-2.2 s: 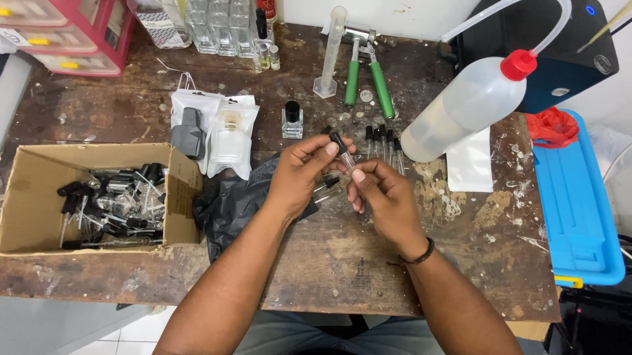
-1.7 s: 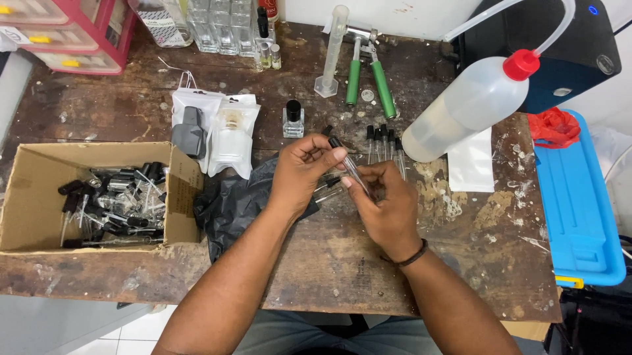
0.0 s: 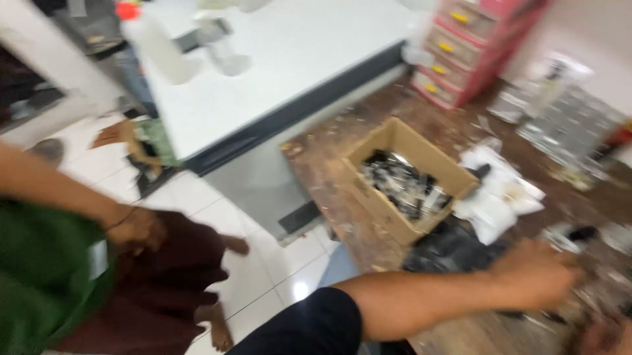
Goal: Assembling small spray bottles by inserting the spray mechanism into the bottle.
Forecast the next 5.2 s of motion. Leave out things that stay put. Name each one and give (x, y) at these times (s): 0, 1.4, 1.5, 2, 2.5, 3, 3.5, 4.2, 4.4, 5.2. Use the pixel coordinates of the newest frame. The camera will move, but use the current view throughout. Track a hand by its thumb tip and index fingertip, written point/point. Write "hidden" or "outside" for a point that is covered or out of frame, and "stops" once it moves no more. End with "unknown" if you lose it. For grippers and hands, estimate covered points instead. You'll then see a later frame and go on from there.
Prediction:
black plastic bag: (452, 251) (452, 251) (452, 251) (452, 251) (452, 251) (286, 212) (297, 216) (292, 220) (292, 223) (289, 227)
slim glass spray vial with black top: hidden (388, 193) (386, 190) (399, 181) (398, 186) (406, 198) stops
black spray head with dip tube: hidden hidden hidden hidden hidden hidden (369, 212) (439, 215) (446, 218) (448, 218)
left hand: (570, 296)/(571, 282) (389, 177)/(392, 174) (390, 178)/(391, 174) (369, 166)/(368, 156) (364, 203)/(368, 196) (336, 222)/(349, 213) (329, 258)/(331, 242) (355, 246)/(354, 237) (366, 243)/(363, 232) (368, 215)/(352, 205)

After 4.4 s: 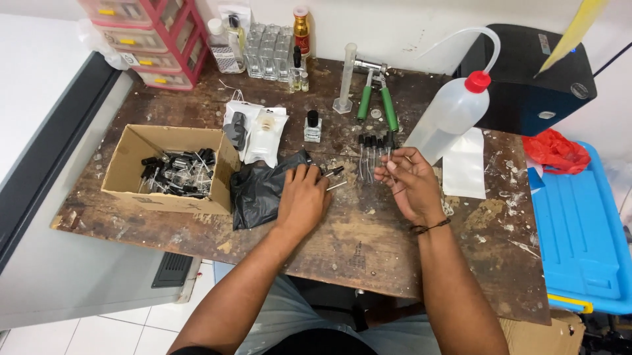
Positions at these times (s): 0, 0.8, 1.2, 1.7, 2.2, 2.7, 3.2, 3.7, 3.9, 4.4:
black spray head with dip tube: (390, 161) (390, 159) (402, 147) (394, 151) (370, 154) (349, 162) (353, 168) (354, 156) (381, 120) (354, 130)
slim clear glass vial: hidden (321, 167) (324, 168) (323, 167) (326, 167) (320, 167) (324, 168) (323, 166) (351, 140) (357, 162)
left hand: (330, 197)/(325, 188) (323, 168)/(308, 163) (325, 172)/(311, 165) (324, 171)/(311, 165) (326, 170)/(313, 164) (326, 172)/(320, 164) (329, 174)/(325, 165) (331, 172)/(326, 160) (332, 172)/(325, 152) (335, 193)/(330, 184)
right hand: (390, 164)/(396, 152) (389, 161)/(402, 138) (395, 149)/(416, 127) (386, 151)/(407, 134) (365, 157)/(378, 136) (355, 166)/(354, 155) (357, 171)/(353, 164) (352, 160)/(355, 141) (370, 123)/(383, 109) (353, 135)/(356, 129)

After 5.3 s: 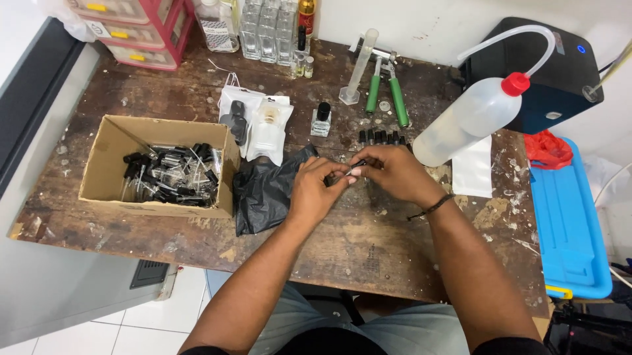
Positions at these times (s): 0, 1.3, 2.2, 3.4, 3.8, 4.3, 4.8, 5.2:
black plastic bag: (269, 191) (269, 191) (282, 192) (281, 189) (283, 188) (272, 188) stops
black spray head with dip tube: (355, 166) (347, 154) (352, 136) hidden hidden hidden hidden hidden
slim clear glass vial: (338, 177) (342, 172) (346, 166) (362, 153) stops
slim glass spray vial with black top: hidden hidden hidden (339, 179) (344, 184) (346, 155) (356, 162) (359, 160)
left hand: (349, 180)/(346, 172) (347, 171)/(340, 161) (319, 188)/(310, 172) (312, 206)/(294, 183) (315, 205)/(296, 184) (329, 155)/(323, 154) (342, 144)/(339, 134) (339, 144)/(338, 138)
right hand: (354, 168)/(350, 161) (350, 152)/(351, 142) (352, 144)/(352, 132) (356, 198)/(362, 182) (352, 210)/(373, 195) (340, 193)/(348, 182) (356, 170)/(362, 167) (366, 167)/(368, 160)

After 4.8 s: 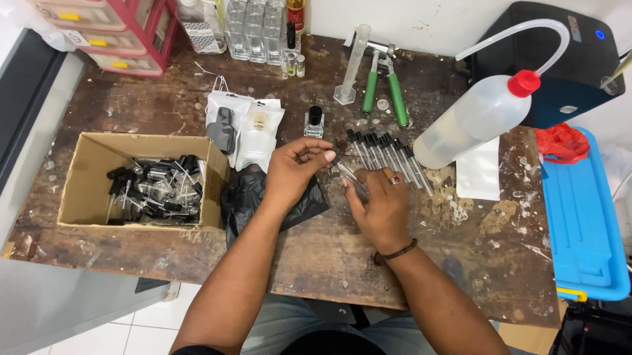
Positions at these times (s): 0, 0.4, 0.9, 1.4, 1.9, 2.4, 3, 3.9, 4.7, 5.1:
slim glass spray vial with black top: (349, 175) (352, 172) (349, 173) (349, 170) (352, 168) (347, 155) hidden hidden hidden hidden
slim glass spray vial with black top: hidden (340, 191) (340, 191) (340, 191) (340, 191) (333, 185) (346, 171) (346, 166) hidden hidden
slim glass spray vial with black top: hidden hidden (343, 215) (343, 215) (343, 215) (343, 215) (343, 215) (338, 215) (342, 162) (341, 166)
left hand: (332, 156)/(329, 145) (330, 156)/(329, 149) (337, 166)/(336, 151) (337, 163)/(336, 148) (325, 145)/(322, 134) (316, 155)/(312, 150) (337, 155)/(331, 146) (326, 183)/(332, 180) (298, 224)/(304, 221) (295, 221)/(301, 216)
right hand: (349, 182)/(355, 179) (359, 180)/(361, 173) (356, 181)/(364, 175) (355, 180)/(362, 174) (353, 182)/(358, 176) (335, 190)/(344, 183) (350, 177)/(357, 176) (339, 219)/(348, 210) (328, 191)/(326, 186) (320, 197)/(318, 192)

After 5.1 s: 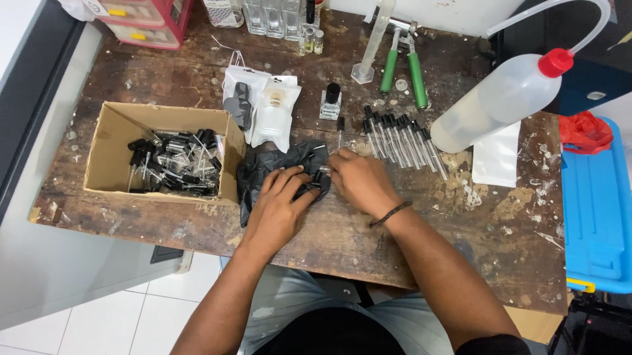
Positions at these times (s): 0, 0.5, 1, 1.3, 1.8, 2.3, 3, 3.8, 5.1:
black plastic bag: (282, 177) (287, 177) (295, 174) (295, 174) (295, 174) (295, 174) (295, 174) (295, 174) (304, 167)
black spray head with dip tube: hidden hidden (353, 117) (335, 133) (320, 111) (319, 109) (357, 129) (353, 132) hidden
slim clear glass vial: (326, 170) (384, 151) (383, 156) (381, 157) (379, 151) (382, 145) (376, 145) (372, 152) hidden
left hand: (309, 199)/(316, 195) (332, 167)/(323, 150) (346, 127)/(341, 114) (338, 121)/(339, 110) (315, 111)/(312, 97) (314, 110)/(308, 95) (356, 134)/(356, 116) (359, 135)/(358, 128) (315, 148)/(312, 142)
right hand: (334, 177)/(332, 172) (390, 151)/(389, 148) (385, 151)/(383, 150) (377, 153)/(376, 151) (388, 156)/(385, 127) (387, 153)/(383, 131) (387, 150)/(387, 135) (371, 155)/(376, 145) (341, 155)/(340, 149)

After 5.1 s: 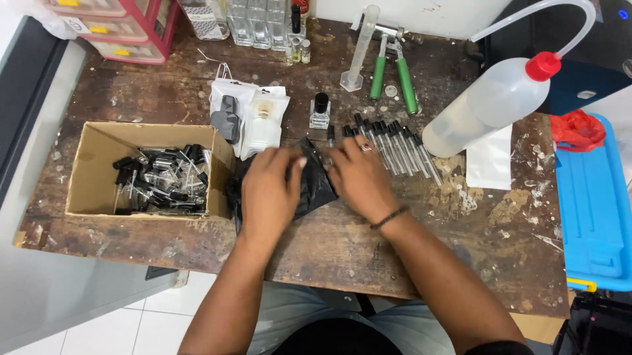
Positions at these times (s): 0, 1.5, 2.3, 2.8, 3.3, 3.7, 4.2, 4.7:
black plastic bag: (291, 182) (309, 191) (299, 188) (298, 188) (319, 197) (336, 206) stops
slim clear glass vial: hidden (372, 175) (367, 179) (366, 179) (368, 178) (376, 174) (382, 170) (384, 153)
black spray head with dip tube: hidden hidden hidden hidden hidden (336, 151) (371, 160) (382, 144)
left hand: (304, 161)/(300, 155) (293, 199)/(295, 201) (300, 183)/(304, 178) (294, 183)/(294, 187) (315, 161)/(312, 157) (306, 130)/(310, 129) (339, 158)/(333, 149) (376, 150)/(374, 138)
right hand: (332, 166)/(331, 160) (370, 179)/(376, 168) (367, 184)/(369, 173) (366, 184)/(368, 176) (367, 184)/(370, 174) (373, 177)/(373, 165) (383, 171)/(381, 160) (394, 164)/(399, 150)

